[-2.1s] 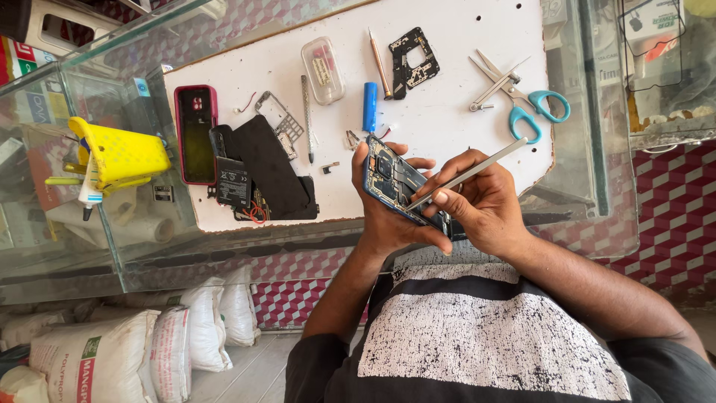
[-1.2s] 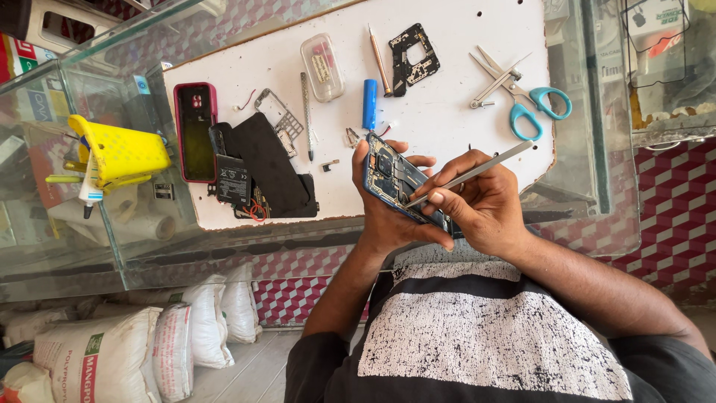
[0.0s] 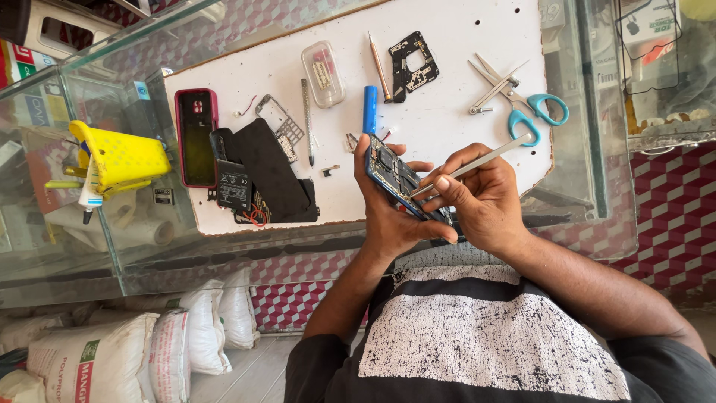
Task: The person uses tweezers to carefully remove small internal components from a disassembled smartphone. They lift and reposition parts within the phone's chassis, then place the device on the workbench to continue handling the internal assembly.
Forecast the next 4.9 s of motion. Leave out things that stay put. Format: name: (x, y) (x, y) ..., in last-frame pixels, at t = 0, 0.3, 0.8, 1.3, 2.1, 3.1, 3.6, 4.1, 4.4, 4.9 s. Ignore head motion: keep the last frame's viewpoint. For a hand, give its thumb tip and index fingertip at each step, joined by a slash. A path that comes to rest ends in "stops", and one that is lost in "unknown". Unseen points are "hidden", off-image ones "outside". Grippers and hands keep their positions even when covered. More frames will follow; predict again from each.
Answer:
opened smartphone chassis: (407, 187) (407, 187) (408, 187) (410, 189) (418, 187) (413, 202) (410, 204) (406, 206) (409, 211) (408, 213)
metal tweezers: (471, 166) (471, 165) (474, 167) (472, 167) (477, 170) (520, 182) (530, 179) (524, 182) (530, 179) (473, 199)
left hand: (444, 244)/(363, 142) (446, 242)/(362, 142) (446, 244)/(364, 142) (443, 251)/(366, 145) (448, 251)/(372, 144) (408, 246)/(380, 132) (405, 235)/(381, 132) (399, 238)/(385, 129) (390, 252)/(397, 131) (392, 265)/(399, 132)
right hand: (442, 179)/(445, 171) (443, 177)/(445, 170) (443, 180)/(448, 173) (443, 180)/(447, 174) (448, 185)/(453, 175) (479, 194)/(489, 178) (492, 192)/(497, 174) (488, 195)/(494, 179) (485, 192)/(495, 179) (446, 201)/(454, 186)

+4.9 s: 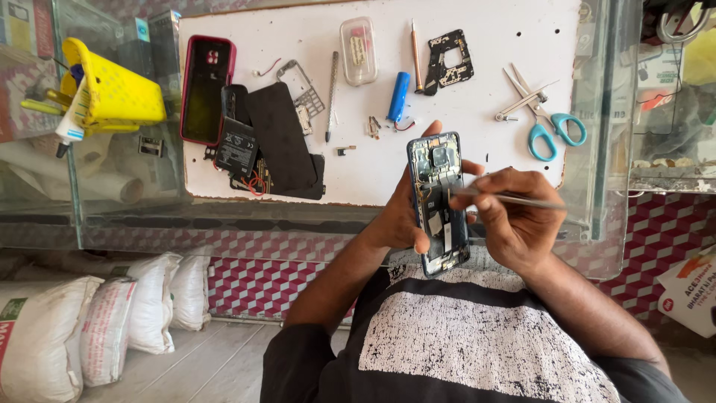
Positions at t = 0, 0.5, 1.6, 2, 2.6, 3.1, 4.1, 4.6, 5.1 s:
opened smartphone chassis: (439, 204) (435, 198) (438, 204) (437, 223) (455, 147) (410, 174) (408, 184) stops
metal tweezers: (509, 198) (477, 227) (519, 213) (543, 179) (546, 176) (551, 210) (531, 239) stops
left hand: (420, 250)/(437, 125) (426, 258)/(422, 127) (418, 248)/(432, 132) (397, 171)/(482, 167) (385, 196)/(441, 131) (375, 187)/(426, 138) (399, 214)/(435, 154) stops
right hand: (483, 195)/(489, 183) (432, 212)/(445, 201) (508, 209)/(503, 175) (503, 187)/(506, 175) (522, 163)/(539, 161) (538, 191)/(519, 182) (487, 206)/(490, 207) (483, 204)/(486, 206) (485, 201)/(488, 204)

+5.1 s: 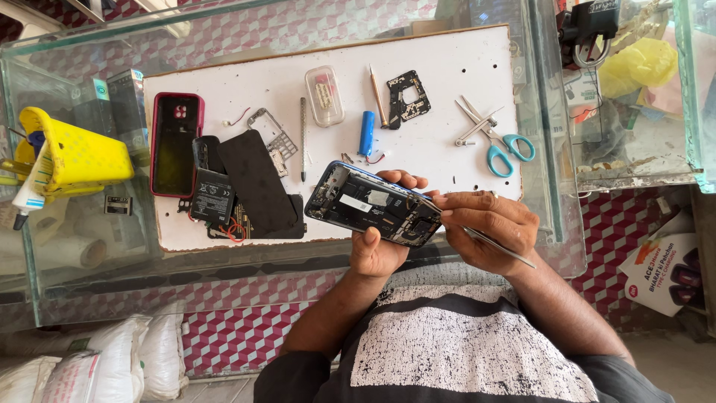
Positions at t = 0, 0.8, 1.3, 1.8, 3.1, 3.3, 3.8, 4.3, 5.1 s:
metal tweezers: (486, 238) (486, 233) (489, 236) (494, 235) (494, 231) (494, 230) (494, 232) (490, 233) (501, 230)
left hand: (372, 232)/(397, 174) (378, 231)/(397, 173) (378, 232)/(398, 176) (380, 234)/(398, 176) (383, 231)/(402, 175) (385, 231)/(403, 174) (392, 232)/(407, 174) (392, 231)/(407, 175) (380, 215)/(399, 169)
right hand: (444, 213)/(447, 215) (445, 211)/(448, 211) (449, 211)/(450, 212) (449, 215)/(453, 212) (450, 211)/(456, 211) (448, 211)/(455, 209) (451, 207)/(455, 208) (453, 210)/(454, 210) (465, 210)/(472, 205)

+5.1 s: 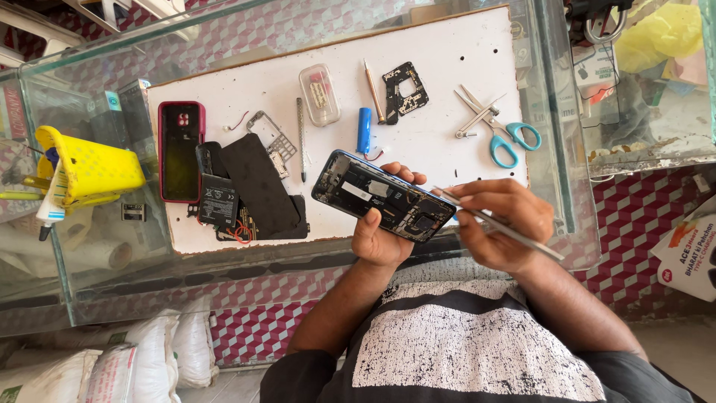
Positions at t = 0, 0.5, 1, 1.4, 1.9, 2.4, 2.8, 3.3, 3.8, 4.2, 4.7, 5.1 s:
metal tweezers: (499, 225) (494, 220) (492, 222) (495, 221) (470, 234) (462, 238) (464, 237) (491, 228) (489, 230) stops
left hand: (375, 214)/(395, 165) (382, 223)/(396, 169) (392, 228)/(403, 172) (394, 229)/(404, 172) (397, 228)/(406, 169) (401, 229)/(405, 171) (401, 230)/(405, 171) (394, 229)/(402, 172) stops
right hand: (461, 205)/(468, 201) (451, 200)/(461, 190) (446, 202)/(457, 191) (449, 203)/(460, 192) (435, 204)/(443, 202) (428, 206)/(436, 202) (429, 204)/(436, 202) (445, 205)/(453, 200) (439, 210)/(450, 202) stops

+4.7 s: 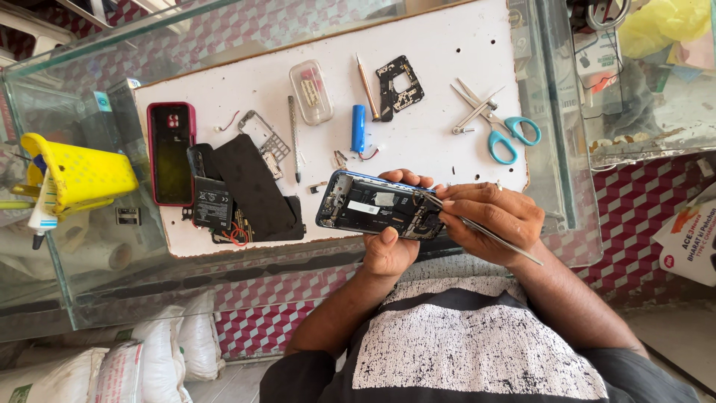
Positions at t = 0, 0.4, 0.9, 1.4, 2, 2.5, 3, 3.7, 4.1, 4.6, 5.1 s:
metal tweezers: (487, 232) (483, 234) (481, 231) (482, 223) (484, 222) (481, 221) (489, 223) (502, 210) (481, 203) (478, 208) (476, 210)
left hand: (393, 232)/(400, 174) (390, 234)/(397, 177) (390, 232)/(397, 175) (391, 230)/(397, 172) (392, 233)/(399, 175) (391, 228)/(399, 173) (385, 225)/(399, 170) (380, 225)/(403, 176) (390, 233)/(412, 183) (399, 233)/(417, 185) (400, 230)/(413, 180)
right hand: (437, 210)/(448, 202) (436, 213)/(446, 205) (435, 211)/(446, 203) (438, 203)/(445, 199) (441, 203)/(447, 201) (438, 203)/(445, 198) (443, 204)/(451, 196) (463, 187)/(460, 179) (443, 195)/(440, 185) stops

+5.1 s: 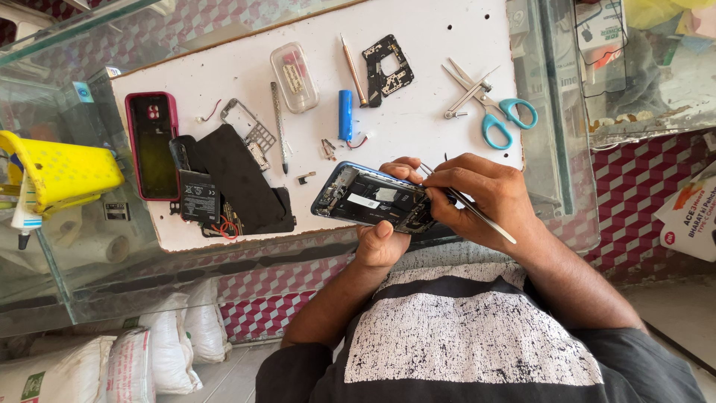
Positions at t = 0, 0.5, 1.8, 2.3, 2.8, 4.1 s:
opened smartphone chassis: (375, 197) (374, 201) (385, 195) (391, 185) (380, 142) (356, 165)
metal tweezers: (469, 205) (466, 206) (496, 187) (501, 142) (488, 154) (505, 146)
left hand: (389, 229)/(402, 174) (391, 230)/(402, 173) (384, 181)/(402, 160) (327, 129)/(399, 135) (409, 178)/(348, 99) (330, 155)/(382, 116)
right hand: (434, 194)/(429, 182) (429, 197)/(426, 185) (460, 167)/(448, 158) (456, 148)/(453, 122) (455, 135)/(458, 119) (470, 120)/(469, 116)

